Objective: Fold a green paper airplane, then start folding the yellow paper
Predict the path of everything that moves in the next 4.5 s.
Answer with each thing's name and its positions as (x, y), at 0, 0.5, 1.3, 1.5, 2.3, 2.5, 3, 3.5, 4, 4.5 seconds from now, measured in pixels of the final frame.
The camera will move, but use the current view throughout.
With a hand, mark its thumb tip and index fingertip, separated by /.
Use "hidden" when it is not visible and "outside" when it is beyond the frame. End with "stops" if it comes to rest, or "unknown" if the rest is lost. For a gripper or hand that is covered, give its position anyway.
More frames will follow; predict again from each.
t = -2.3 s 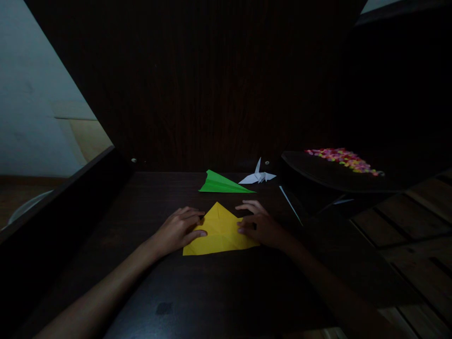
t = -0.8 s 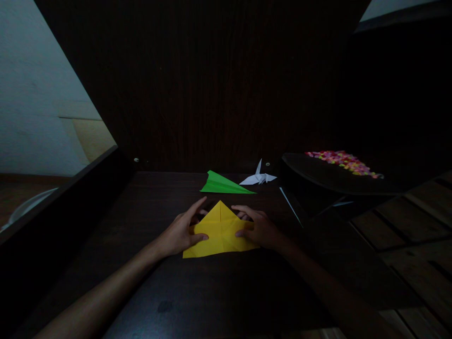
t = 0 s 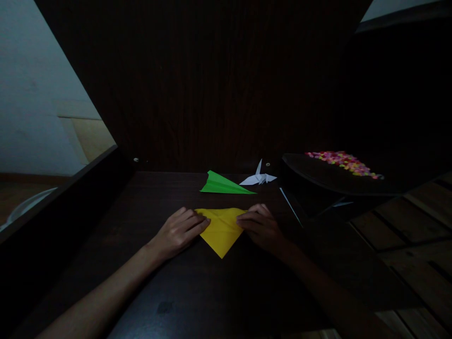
yellow paper: (222, 229) (218, 236) (221, 233) (221, 234) (220, 241) stops
left hand: (200, 230)/(214, 223) (200, 245)/(212, 235) (208, 228)/(207, 209) (208, 229)/(210, 208) (208, 236)/(218, 229) (207, 238)/(219, 230) (208, 238)/(218, 230) (214, 249)/(217, 231) (213, 250)/(212, 235) (210, 235)/(211, 225)
right hand: (241, 225)/(235, 227) (240, 243)/(233, 236) (233, 226)/(230, 208) (233, 226)/(230, 208) (236, 231)/(230, 231) (232, 241)/(227, 230) (227, 248)/(217, 224) (229, 251)/(222, 227) (235, 245)/(230, 230) (244, 237)/(244, 235)

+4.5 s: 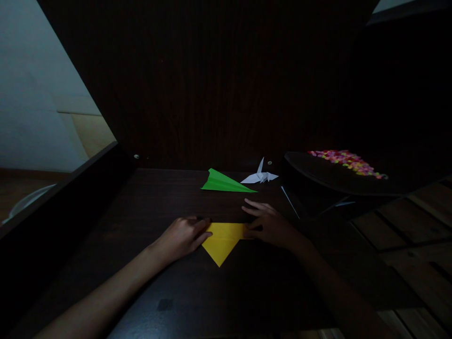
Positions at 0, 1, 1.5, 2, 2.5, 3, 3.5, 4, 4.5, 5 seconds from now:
yellow paper: (222, 240) (217, 243) (221, 237) (221, 238) (221, 229) (223, 209) (219, 216) (219, 215) stops
left hand: (211, 233)/(212, 223) (200, 238)/(199, 229) (205, 234)/(203, 225) (204, 227)/(199, 222) (200, 214)/(202, 216) (195, 210)/(199, 208) (194, 227)/(195, 232) (207, 228)/(205, 227) (207, 227)/(204, 211) (199, 219)/(200, 218)
right hand: (245, 235)/(245, 233) (241, 235)/(245, 233) (240, 232)/(243, 228) (241, 227)/(246, 226) (244, 215)/(244, 213) (251, 211)/(247, 212) (245, 224)/(241, 229) (240, 223)/(241, 224) (242, 221)/(241, 203) (243, 219)/(239, 210)

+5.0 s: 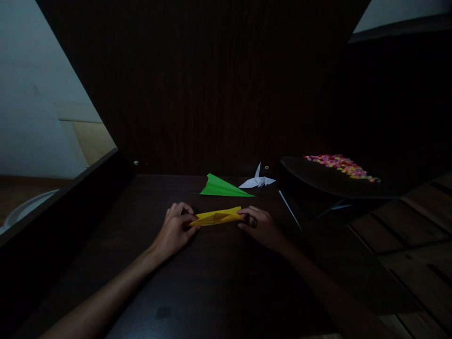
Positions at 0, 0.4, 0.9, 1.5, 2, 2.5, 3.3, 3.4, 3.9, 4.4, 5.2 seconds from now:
yellow paper: (217, 218) (215, 220) (213, 226) (213, 231) (218, 234) (219, 235) (218, 234) (218, 234) (217, 232) (218, 236) (219, 241)
left hand: (197, 224)/(199, 223) (193, 224)/(200, 222) (192, 228)/(205, 224) (197, 232)/(214, 231) (187, 239)/(213, 224) (193, 235)/(207, 226) (192, 229)/(207, 214) (191, 228)/(206, 213) (191, 225)/(195, 204) (192, 226)/(200, 211) unknown
right hand: (241, 224)/(237, 215) (240, 227)/(234, 225) (240, 233)/(236, 232) (236, 230)/(236, 228) (238, 226)/(236, 233) (237, 231)/(234, 228) (238, 227)/(235, 228) (239, 226)/(235, 228) (240, 224)/(236, 210) (240, 224)/(234, 208) (241, 244)/(240, 237)

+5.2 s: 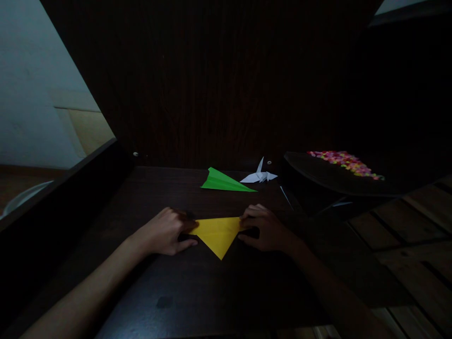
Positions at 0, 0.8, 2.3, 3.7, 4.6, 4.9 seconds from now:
right hand: (241, 238)/(241, 231) (238, 228)/(238, 227) (232, 233)/(233, 210) (228, 257)/(222, 229) (224, 253)/(220, 233) (223, 252)/(220, 233)

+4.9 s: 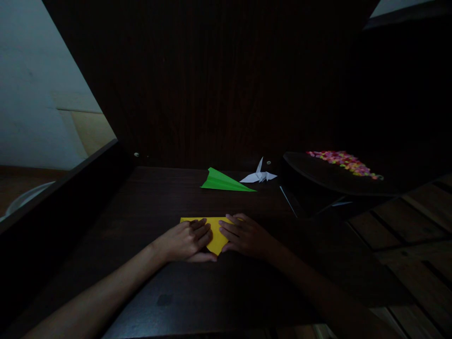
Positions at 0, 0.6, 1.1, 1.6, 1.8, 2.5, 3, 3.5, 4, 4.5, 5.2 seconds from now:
yellow paper: (216, 234) (216, 230) (222, 219) (217, 218) (215, 221) (211, 249) (207, 262) (205, 264) (207, 260) (206, 267) (205, 268)
left hand: (215, 260)/(212, 236) (207, 236)/(214, 227) (207, 222)/(207, 228) unknown
right hand: (223, 252)/(220, 232) (224, 241)/(218, 226) (235, 219)/(235, 202) (236, 214)/(235, 207) (235, 213)/(236, 213) (229, 223)/(231, 225) (224, 230)/(225, 233) (231, 235)/(227, 229) (228, 227)/(230, 221) (225, 232)/(230, 220) (225, 222)/(225, 226)

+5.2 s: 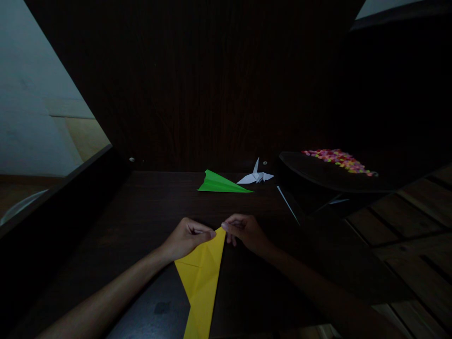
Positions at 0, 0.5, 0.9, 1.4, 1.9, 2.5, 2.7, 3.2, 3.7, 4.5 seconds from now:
yellow paper: (202, 273) (202, 281) (201, 282) (202, 281) (208, 245) (209, 222) (209, 221) (208, 218) (214, 218) (216, 220)
left hand: (217, 235)/(217, 244) (220, 240)/(219, 241) (218, 241)/(217, 243) (217, 239)/(216, 241) (202, 212)/(199, 210) (192, 204)/(188, 202) (191, 204)/(188, 203) (193, 204)/(188, 203) (195, 207)/(192, 196) (197, 210)/(195, 201)
right hand: (221, 225)/(223, 229) (219, 234)/(222, 236) (218, 232)/(220, 237) (221, 226)/(222, 237) (223, 238)/(218, 217) (247, 239)/(232, 230) (238, 233)/(232, 224) (238, 221)/(237, 221) (240, 213)/(240, 203) (241, 208)/(243, 212)

